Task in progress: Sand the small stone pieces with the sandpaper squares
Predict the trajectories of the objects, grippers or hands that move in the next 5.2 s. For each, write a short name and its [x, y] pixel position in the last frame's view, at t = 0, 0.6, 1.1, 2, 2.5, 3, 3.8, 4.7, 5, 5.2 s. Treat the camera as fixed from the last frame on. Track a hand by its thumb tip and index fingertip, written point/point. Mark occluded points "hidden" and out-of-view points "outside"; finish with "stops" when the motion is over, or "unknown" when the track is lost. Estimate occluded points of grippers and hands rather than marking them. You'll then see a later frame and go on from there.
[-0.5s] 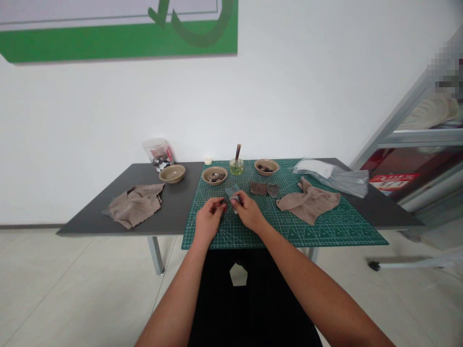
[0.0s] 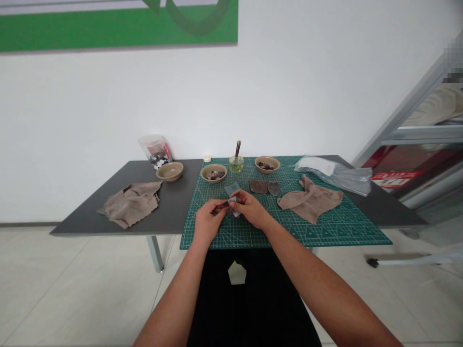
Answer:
gray sandpaper square: [234, 206] [233, 208] [235, 211] [236, 206] [232, 203] [230, 206] [236, 201] [232, 208] [230, 216] [230, 222]
small dark stone piece: [225, 204] [225, 205] [227, 208] [227, 204] [223, 209] [221, 213] [218, 203] [216, 205] [216, 204] [220, 207]
left hand: [227, 207]/[227, 204] [226, 208]/[228, 208] [227, 209]/[228, 208] [227, 210]/[222, 201] [226, 211]/[225, 205] [227, 213]/[224, 206] [220, 203]/[222, 201] [219, 206]/[218, 200] [217, 205]/[218, 200] [223, 208]/[220, 202]
right hand: [229, 203]/[231, 200] [227, 206]/[226, 209] [230, 210]/[227, 207] [229, 205]/[229, 205] [225, 206]/[229, 203] [226, 213]/[227, 199] [228, 207]/[234, 196] [224, 214]/[227, 207] [224, 218]/[226, 205] [227, 221]/[228, 207]

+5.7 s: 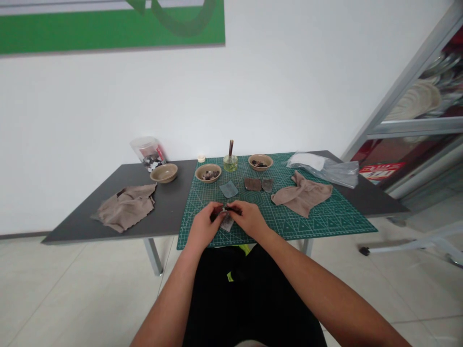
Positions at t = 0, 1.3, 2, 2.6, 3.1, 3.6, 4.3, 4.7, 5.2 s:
gray sandpaper square: [227, 222] [224, 221] [226, 221] [226, 220] [224, 221] [225, 221] [228, 219] [229, 218] [209, 211]
small dark stone piece: [225, 209] hidden hidden hidden hidden [230, 217] [242, 203] stops
left hand: [224, 215]/[225, 208] [227, 228]/[227, 213] [227, 228]/[226, 213] [226, 229]/[227, 213] [227, 229]/[226, 214] [226, 229]/[226, 215] [227, 227]/[229, 206] [227, 226]/[234, 207] [214, 211]/[212, 211]
right hand: [229, 212]/[225, 209] [228, 223]/[226, 224] [231, 224]/[228, 223] [229, 225]/[227, 226] [228, 225]/[226, 227] [230, 222]/[229, 223] [238, 206]/[240, 200] stops

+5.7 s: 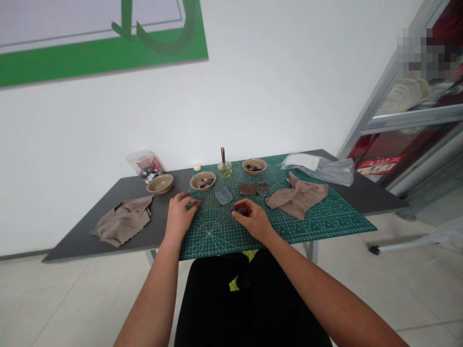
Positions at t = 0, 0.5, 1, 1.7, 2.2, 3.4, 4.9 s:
small dark stone piece: [235, 209] [233, 213] [229, 218] [213, 214] [211, 215] [212, 211] [214, 219]
pair of wooden chopsticks: [223, 158] [223, 158] [223, 158] [224, 157] [224, 153] [245, 159] [242, 205]
left hand: [197, 205]/[198, 203] [214, 216]/[213, 202] [227, 220]/[231, 218] [214, 215]/[216, 212] [212, 216]/[214, 213] [215, 213]/[210, 208] [222, 222]/[221, 212]
right hand: [233, 213]/[234, 209] [231, 218]/[232, 208] [230, 219]/[230, 210] [214, 163]/[223, 158] [217, 154]/[221, 158] [235, 155]/[238, 160] [241, 201]/[241, 201]

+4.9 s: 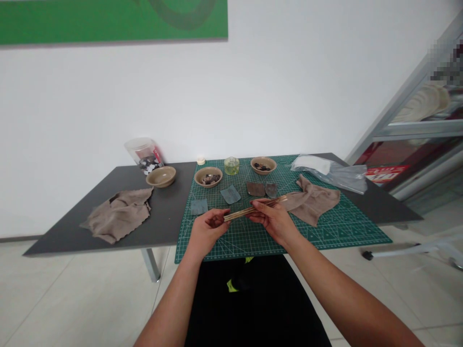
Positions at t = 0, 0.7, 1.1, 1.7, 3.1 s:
pair of wooden chopsticks: [256, 207] [271, 190] [257, 174] [242, 157] [232, 154]
right hand: [255, 202]/[253, 202] [266, 184]/[265, 185] unknown

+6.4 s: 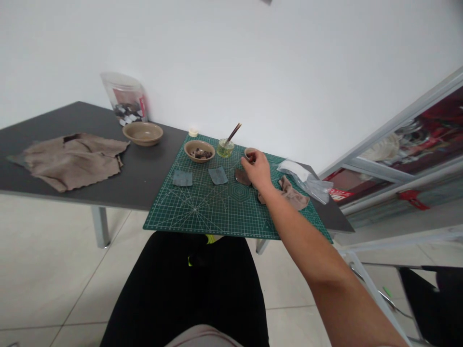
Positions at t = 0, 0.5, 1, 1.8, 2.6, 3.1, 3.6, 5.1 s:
right hand: [244, 158]/[247, 156] [239, 159]/[242, 156] [229, 157]/[230, 153] [195, 151]/[196, 148] [186, 150]/[188, 150] [187, 151]/[188, 153] [197, 126]/[198, 136] [187, 151]/[186, 151]

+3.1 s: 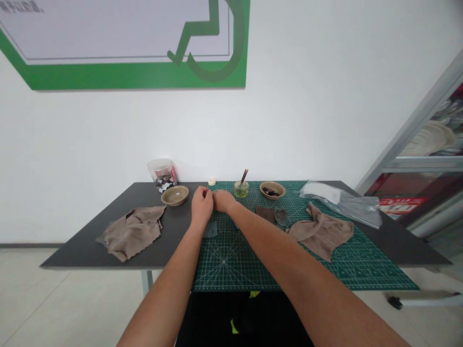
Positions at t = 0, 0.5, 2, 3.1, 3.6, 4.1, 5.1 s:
left hand: [209, 192]/[210, 195] [204, 194]/[204, 187] [208, 194]/[209, 205] [205, 192]/[208, 197] [199, 189]/[208, 194] [194, 195]/[198, 195] [198, 192]/[201, 195]
right hand: [210, 202]/[211, 203] [214, 179]/[216, 186] [210, 202]/[209, 201] [211, 182]/[214, 185] [196, 188]/[198, 190] [189, 199]/[190, 197] [215, 201]/[217, 198]

